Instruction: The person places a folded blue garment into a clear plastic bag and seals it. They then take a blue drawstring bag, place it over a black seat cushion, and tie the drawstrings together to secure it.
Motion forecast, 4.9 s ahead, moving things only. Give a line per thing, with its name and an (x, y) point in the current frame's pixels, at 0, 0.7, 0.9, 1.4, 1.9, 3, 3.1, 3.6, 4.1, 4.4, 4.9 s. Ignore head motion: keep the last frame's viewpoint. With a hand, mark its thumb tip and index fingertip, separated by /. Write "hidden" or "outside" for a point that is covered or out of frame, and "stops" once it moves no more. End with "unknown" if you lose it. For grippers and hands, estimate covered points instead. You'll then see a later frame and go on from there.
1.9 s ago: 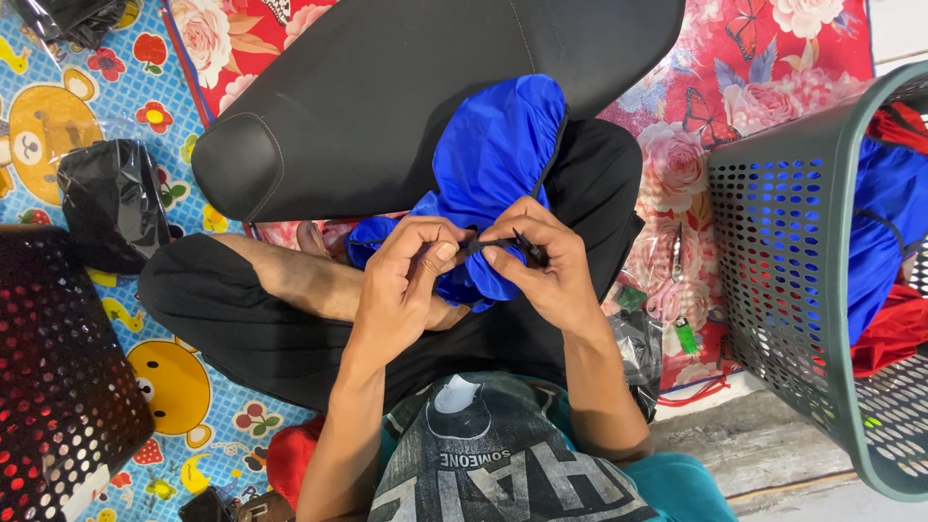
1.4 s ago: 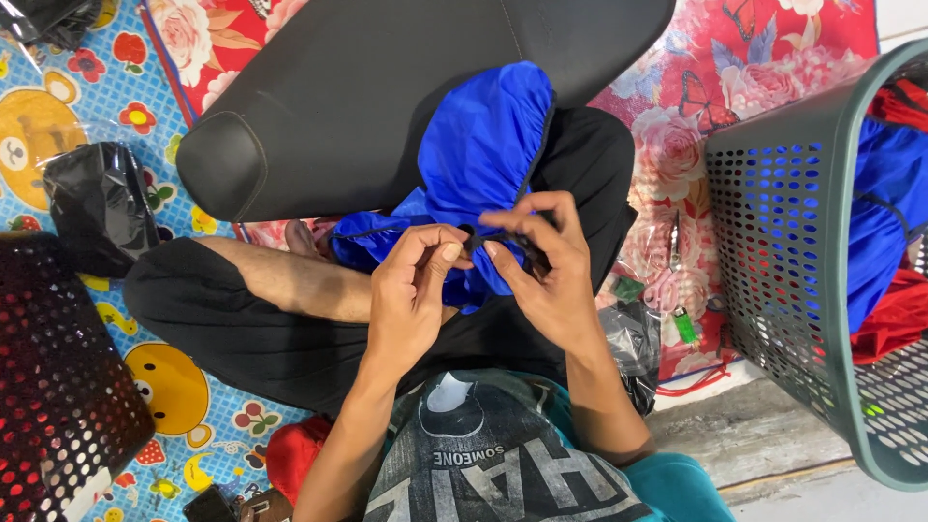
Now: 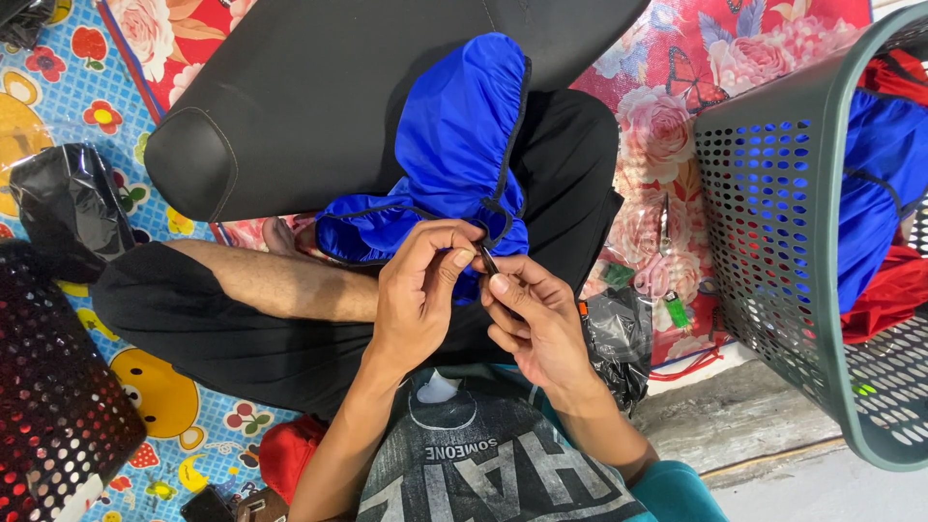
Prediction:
blue fabric cover with black elastic trim: (447, 167) (445, 166) (445, 166) (446, 166) (445, 165) (435, 181) (435, 181) (430, 177) (433, 173) (423, 168) (438, 182)
small black thread snips: (489, 262) (488, 261) (488, 261) (488, 262) (489, 261) (542, 230) (545, 231) (549, 228) (542, 240) (497, 278) (528, 252)
left hand: (465, 246)/(472, 252) (459, 245)/(469, 250) (458, 246)/(469, 250) (459, 247)/(470, 254) (458, 248)/(470, 255) (246, 219)/(249, 238) (252, 226)/(253, 232) (240, 233)/(235, 234) (280, 239)/(278, 228) (426, 281)/(414, 207) (411, 263)/(408, 268)
right hand: (494, 281)/(478, 266) (491, 276)/(477, 263) (490, 275)/(477, 264) (493, 278)/(479, 267) (492, 279)/(480, 267) (509, 235)/(506, 226) (510, 235)/(507, 226) (515, 233)/(512, 223) (500, 244)/(502, 226) (460, 268)/(450, 257) (479, 269)/(475, 253)

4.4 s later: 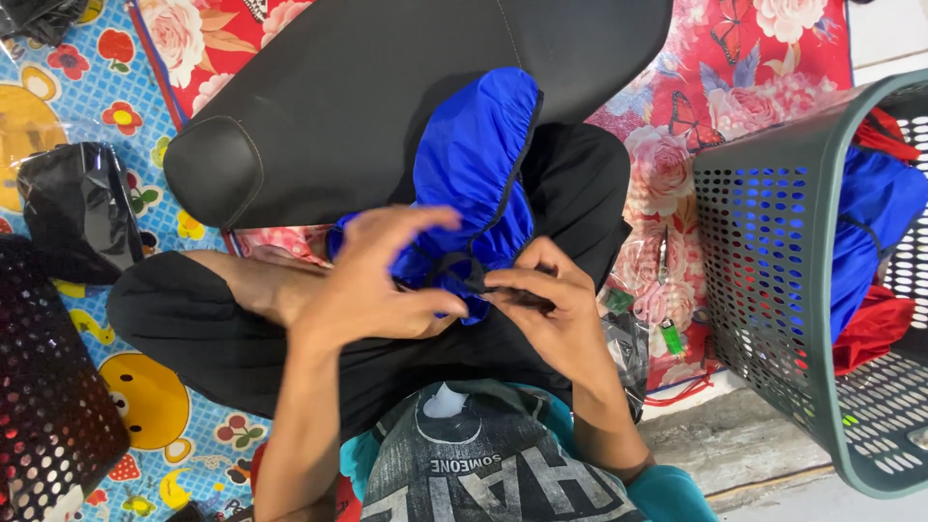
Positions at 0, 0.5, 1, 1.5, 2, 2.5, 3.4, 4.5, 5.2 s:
blue fabric cover with black elastic trim: (464, 191) (475, 205) (478, 219) (475, 221) (478, 222) (481, 222) (475, 214) (484, 196) (486, 196)
small black thread snips: (528, 299) (555, 276) (561, 284) (562, 282) (569, 287) (554, 322) (582, 255) stops
left hand: (457, 298)/(449, 226) (446, 280)/(442, 284) (411, 282)/(406, 284) (424, 292)/(425, 294) (410, 284)/(407, 277) (375, 287)/(368, 304) (500, 338)/(478, 330) (524, 268)/(518, 257) (502, 256)/(504, 261)
right hand: (492, 287)/(484, 277) (508, 290)/(504, 274) (513, 291)/(511, 294) (520, 292)/(524, 293) (523, 277)/(527, 277) (556, 259)/(553, 290) (554, 233)/(555, 260) (537, 252)/(537, 252) (537, 249)/(541, 251)

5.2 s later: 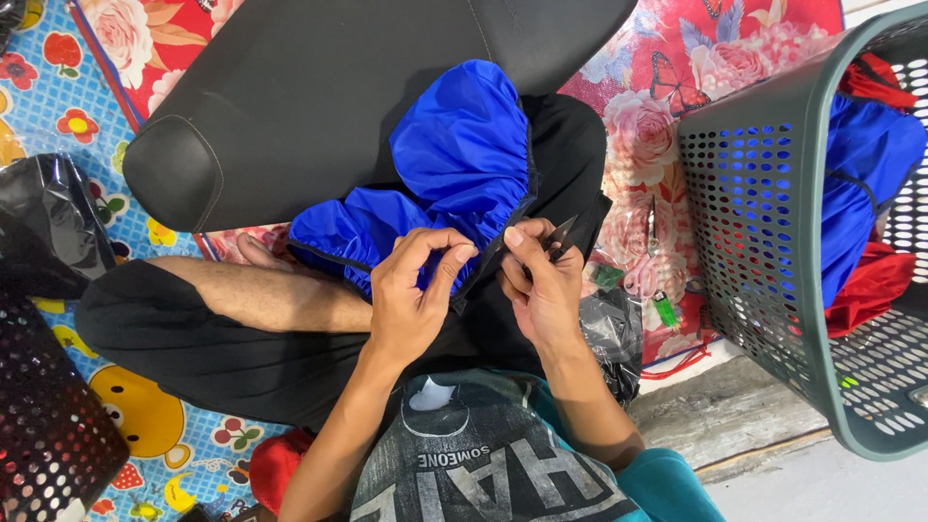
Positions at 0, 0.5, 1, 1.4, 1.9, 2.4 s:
blue fabric cover with black elastic trim: (447, 181) (446, 182) (447, 182) (448, 182) (453, 183) (473, 181)
small black thread snips: (555, 241) (554, 240) (553, 240) (551, 240) (574, 252) (592, 256)
left hand: (465, 245)/(469, 250) (456, 243)/(462, 250) (469, 262)/(479, 251) (466, 258)/(473, 259) (481, 256)/(489, 256) (496, 254)/(503, 255)
right hand: (508, 233)/(512, 234) (508, 235)/(511, 236) (505, 235)/(509, 236) (504, 236)/(510, 237) (582, 235)/(564, 222) (590, 253)/(600, 239)

